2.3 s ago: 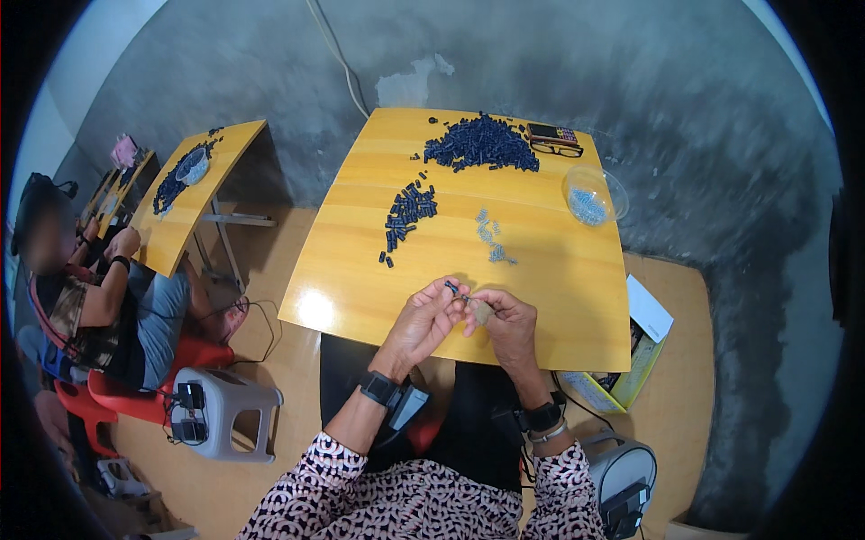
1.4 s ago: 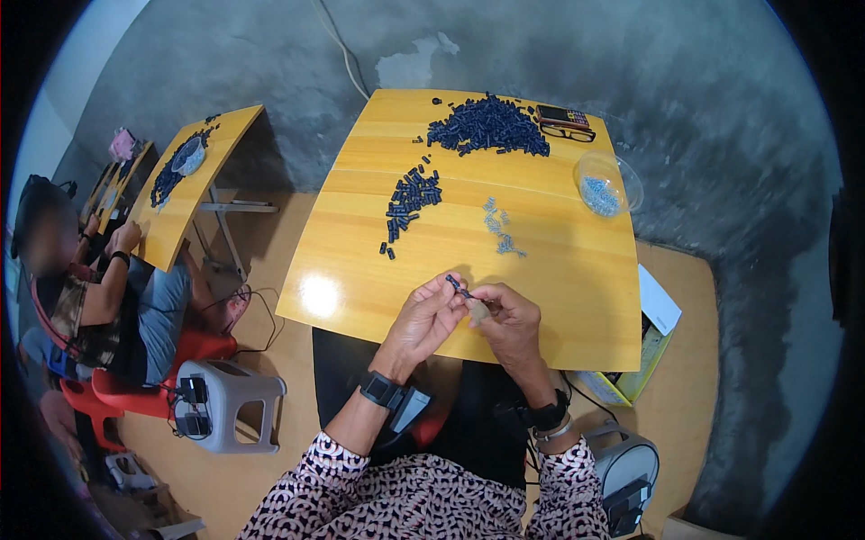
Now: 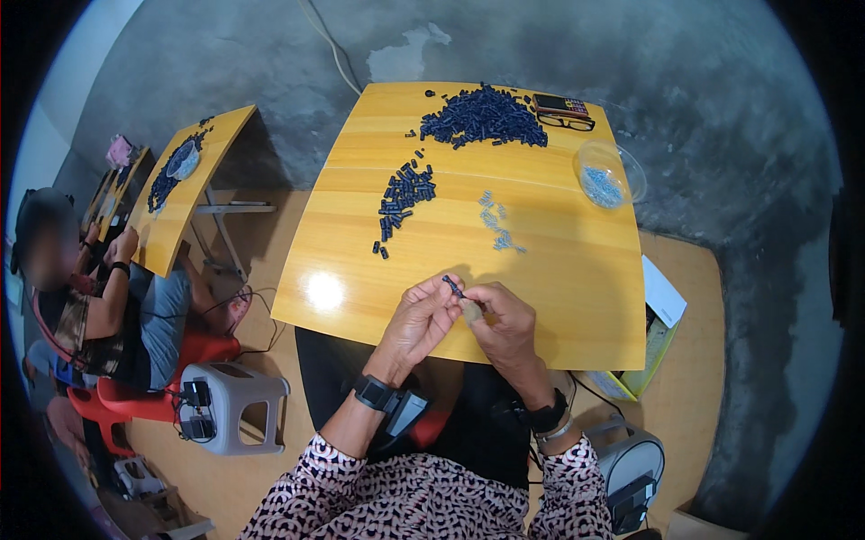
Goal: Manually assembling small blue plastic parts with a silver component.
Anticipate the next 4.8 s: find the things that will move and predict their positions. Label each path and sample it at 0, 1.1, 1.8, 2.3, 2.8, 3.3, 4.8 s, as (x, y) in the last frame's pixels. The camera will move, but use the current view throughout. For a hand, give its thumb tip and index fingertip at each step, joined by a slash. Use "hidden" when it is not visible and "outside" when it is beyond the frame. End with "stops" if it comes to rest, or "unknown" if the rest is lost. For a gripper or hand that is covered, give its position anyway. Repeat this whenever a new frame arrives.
small dark blue plastic part: (450, 283) (453, 293) (459, 301) (471, 294) (469, 287) stops
left hand: (443, 285)/(456, 280) (444, 292)/(458, 289) (451, 301)/(463, 299) (458, 305)/(474, 280) (467, 308)/(476, 270) (470, 305)/(480, 271) (467, 295)/(477, 270)
right hand: (466, 303)/(469, 294) (468, 303)/(467, 274) (469, 316)/(457, 289) (477, 313)/(469, 284) (478, 306)/(470, 279) stops

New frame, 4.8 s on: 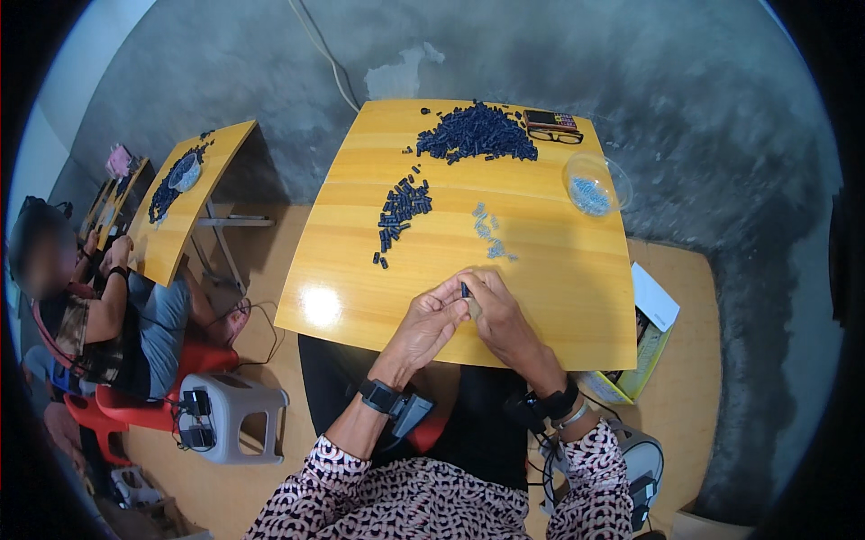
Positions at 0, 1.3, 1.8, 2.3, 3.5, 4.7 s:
small dark blue plastic part: (465, 289) hidden hidden (432, 221) hidden (458, 206)
left hand: (463, 301)/(473, 278) (442, 289)/(458, 285) (436, 286)/(447, 287) (438, 286)/(451, 288) (436, 284)/(450, 285) (448, 300)/(458, 284)
right hand: (473, 303)/(464, 282) (652, 265)/(651, 248) (444, 208)/(439, 207) (449, 220)/(439, 215) (448, 238)/(440, 233) (469, 297)/(460, 261)

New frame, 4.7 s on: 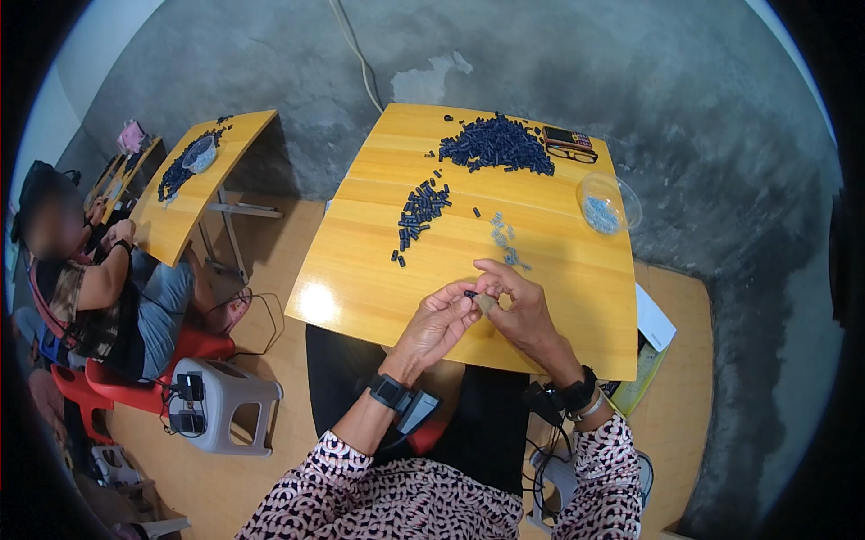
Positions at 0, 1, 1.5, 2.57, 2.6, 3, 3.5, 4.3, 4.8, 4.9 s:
left hand: (465, 302)/(475, 287) (453, 288)/(462, 284) (461, 291)/(472, 291) (461, 299)/(471, 297) (461, 298)/(470, 295) stops
right hand: (485, 300)/(480, 265) (500, 310)/(498, 300) (486, 303)/(478, 289) (487, 310)/(487, 297) (491, 306)/(491, 293) (537, 269)/(538, 263) (523, 260)/(519, 254) (519, 249)/(514, 241) (526, 247)/(522, 243) (526, 246)/(522, 241)

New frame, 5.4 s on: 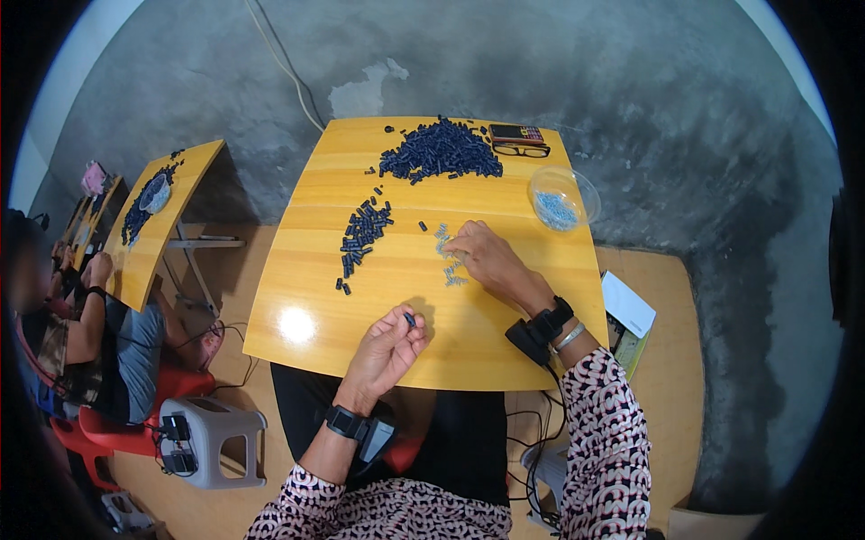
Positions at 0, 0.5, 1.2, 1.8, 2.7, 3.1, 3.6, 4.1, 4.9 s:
tiny silver spring: hidden (457, 241) (441, 263) (425, 285) (411, 320) (416, 319) stops
right hand: (467, 254)/(454, 249) (471, 244)/(463, 241) (421, 255)/(422, 254) (433, 286)/(436, 281) (420, 328)/(424, 323) (426, 326)/(429, 319) (423, 325)/(426, 319) stops

